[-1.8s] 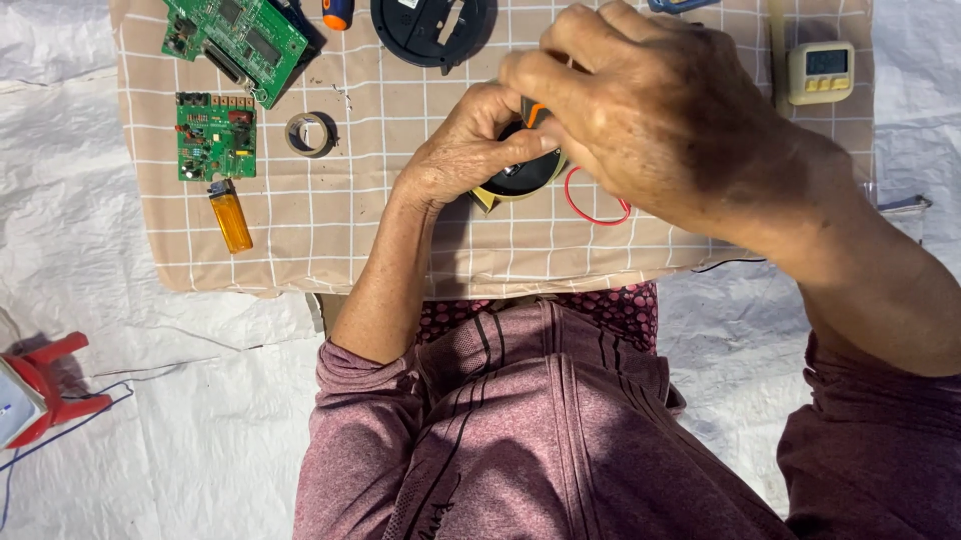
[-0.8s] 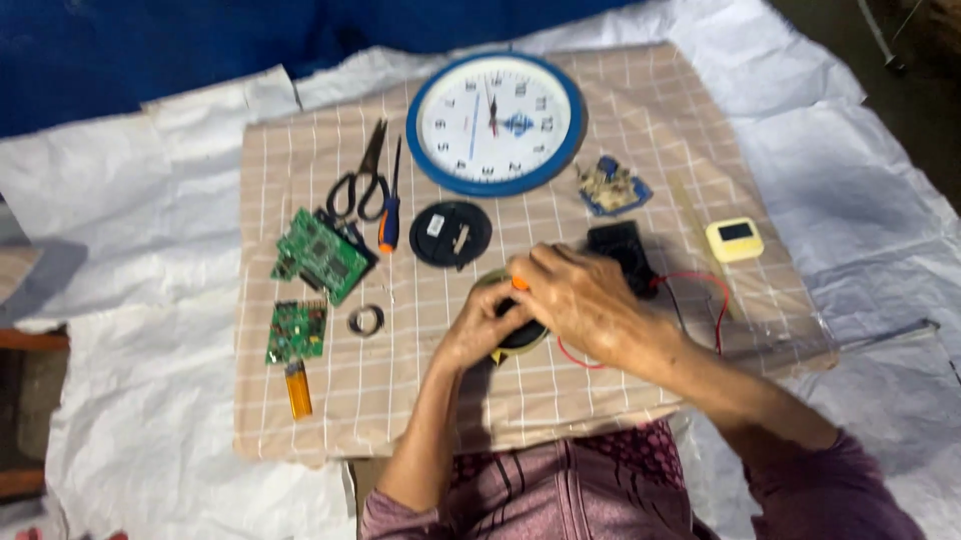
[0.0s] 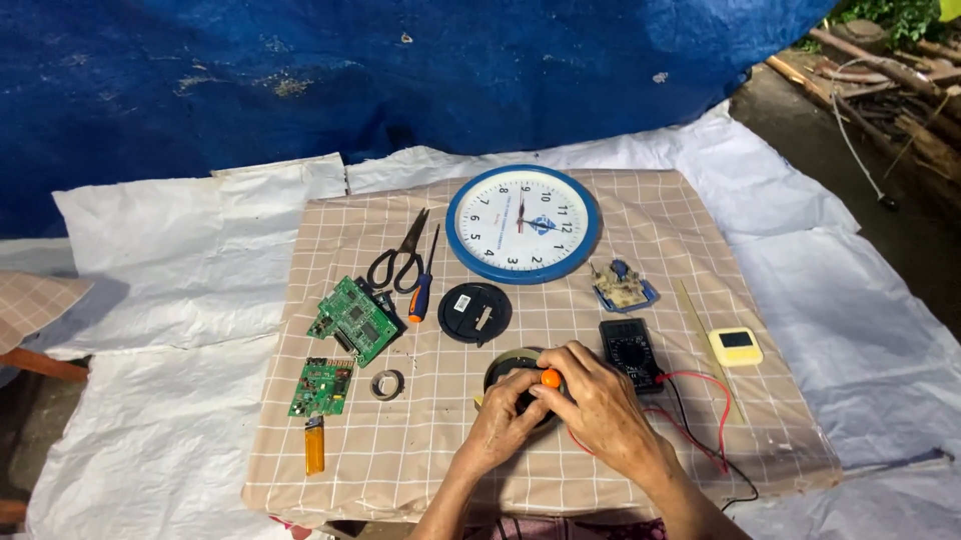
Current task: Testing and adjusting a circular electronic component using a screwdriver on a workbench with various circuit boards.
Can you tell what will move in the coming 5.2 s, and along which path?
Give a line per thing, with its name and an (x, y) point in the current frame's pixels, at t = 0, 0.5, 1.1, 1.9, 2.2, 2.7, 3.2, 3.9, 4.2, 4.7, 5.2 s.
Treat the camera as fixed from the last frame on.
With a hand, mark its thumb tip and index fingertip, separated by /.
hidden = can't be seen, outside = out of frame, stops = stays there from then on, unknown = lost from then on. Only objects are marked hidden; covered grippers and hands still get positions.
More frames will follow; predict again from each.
orange and black screwdriver: (548, 381) (552, 393) (556, 390) (566, 374) (566, 377) (566, 379) (565, 377) (556, 361) (544, 347) (538, 349) (539, 358)
left hand: (551, 401)/(555, 387) (555, 411)/(559, 391) (561, 414)/(558, 390) (555, 396)/(564, 381) (560, 397)/(563, 378) (556, 398)/(567, 378) (558, 396)/(567, 377) (555, 385)/(554, 372) (543, 380)/(550, 364) (534, 366)/(546, 357) (533, 368)/(546, 354)
right hand: (542, 392)/(542, 366) (560, 410)/(541, 366) (549, 410)/(553, 350) (549, 385)/(559, 362) (548, 387)/(561, 366) (554, 388)/(559, 368) (553, 387)/(562, 358) (550, 375)/(544, 346) (542, 348)/(546, 335) (548, 349)/(533, 325) (559, 347)/(538, 339)

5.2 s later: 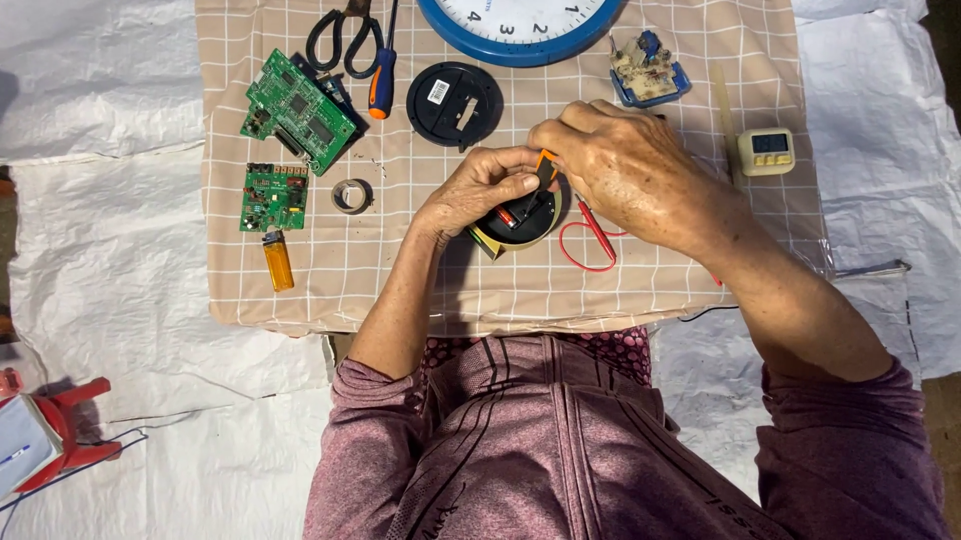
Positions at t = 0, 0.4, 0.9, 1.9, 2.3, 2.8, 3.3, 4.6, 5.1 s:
right hand: (572, 157)/(546, 146) (576, 164)/(544, 151) (575, 168)/(546, 158) (551, 178)/(544, 163) (552, 180)/(546, 166) (553, 181)/(546, 166) (546, 180)/(545, 165) (562, 189)/(536, 168) (564, 182)/(538, 169)

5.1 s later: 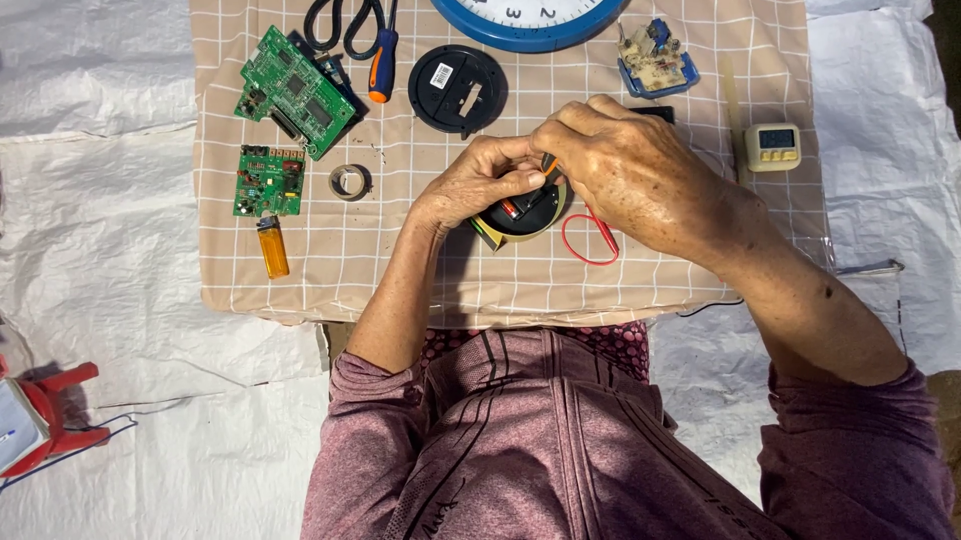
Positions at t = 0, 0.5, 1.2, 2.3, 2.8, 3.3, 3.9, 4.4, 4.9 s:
orange and black screwdriver: (548, 165) (559, 152) (559, 149) (565, 154) (565, 153) (559, 158) (559, 152) (555, 155) (551, 151)
left hand: (542, 183)/(556, 155) (544, 186)/(554, 168) (549, 189)/(557, 181) (548, 191)/(562, 168) (548, 187)/(564, 163) (547, 186)/(562, 162) (544, 184)/(560, 162) (543, 181)/(561, 154) (542, 178)/(556, 163)
right hand: (576, 167)/(550, 152) (543, 146)/(561, 123) (544, 152)/(580, 134) (553, 166)/(574, 122) (554, 152)/(587, 129) (565, 155)/(570, 128) (559, 159)/(550, 116) (555, 142)/(581, 125) (563, 144)/(557, 119)

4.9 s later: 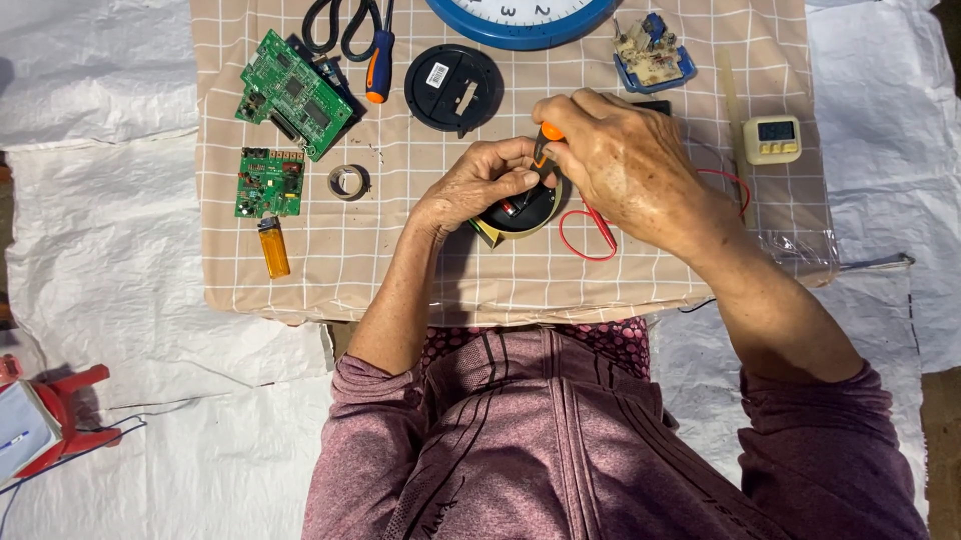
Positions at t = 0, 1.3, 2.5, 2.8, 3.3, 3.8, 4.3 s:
orange and black screwdriver: (545, 153) (535, 138) (550, 137) (549, 135) (560, 133) (624, 152) (670, 157)
left hand: (538, 181)/(552, 166) (532, 180)/(533, 169) (525, 162)/(533, 139) (516, 146)/(522, 136) (516, 184)/(519, 173) (531, 205)/(526, 197) (520, 186)/(525, 177)
right hand: (557, 147)/(550, 122) (524, 151)/(527, 97) (545, 138)/(553, 95) (546, 140)/(551, 92) (554, 140)/(560, 94) (626, 148)/(650, 106) (693, 147)/(716, 109)

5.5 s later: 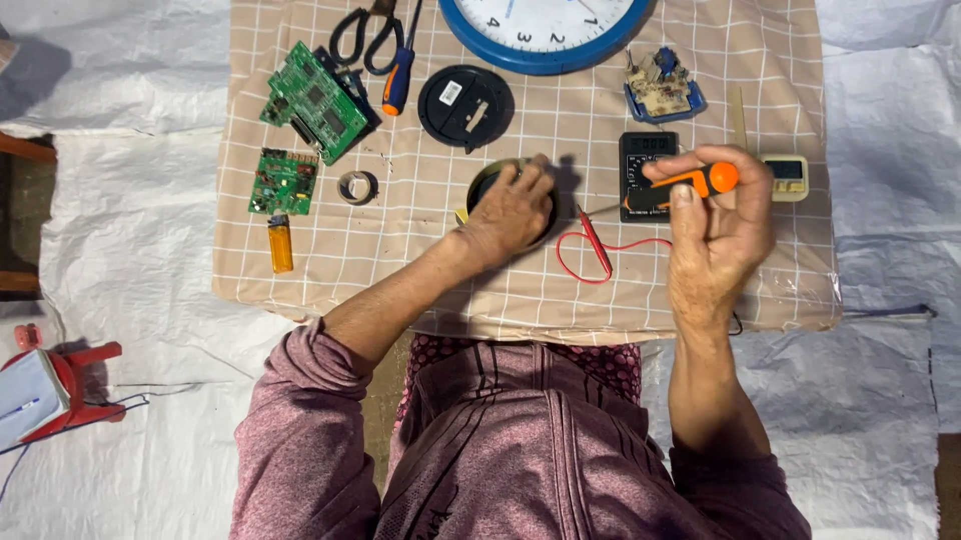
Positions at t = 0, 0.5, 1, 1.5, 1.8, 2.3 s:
orange and black screwdriver: (661, 193) (566, 189) (546, 185) (544, 182) (543, 182) (532, 189)
left hand: (532, 210)/(538, 203) (472, 192)/(471, 189) (480, 198)/(481, 199) (479, 198)/(481, 198) (479, 199)/(481, 198) (489, 202)/(494, 190)
right hand: (684, 180)/(704, 148) (570, 182)/(576, 149) (543, 181)/(549, 149) (542, 178)/(547, 147) (540, 179)/(545, 148) (534, 183)/(537, 142)

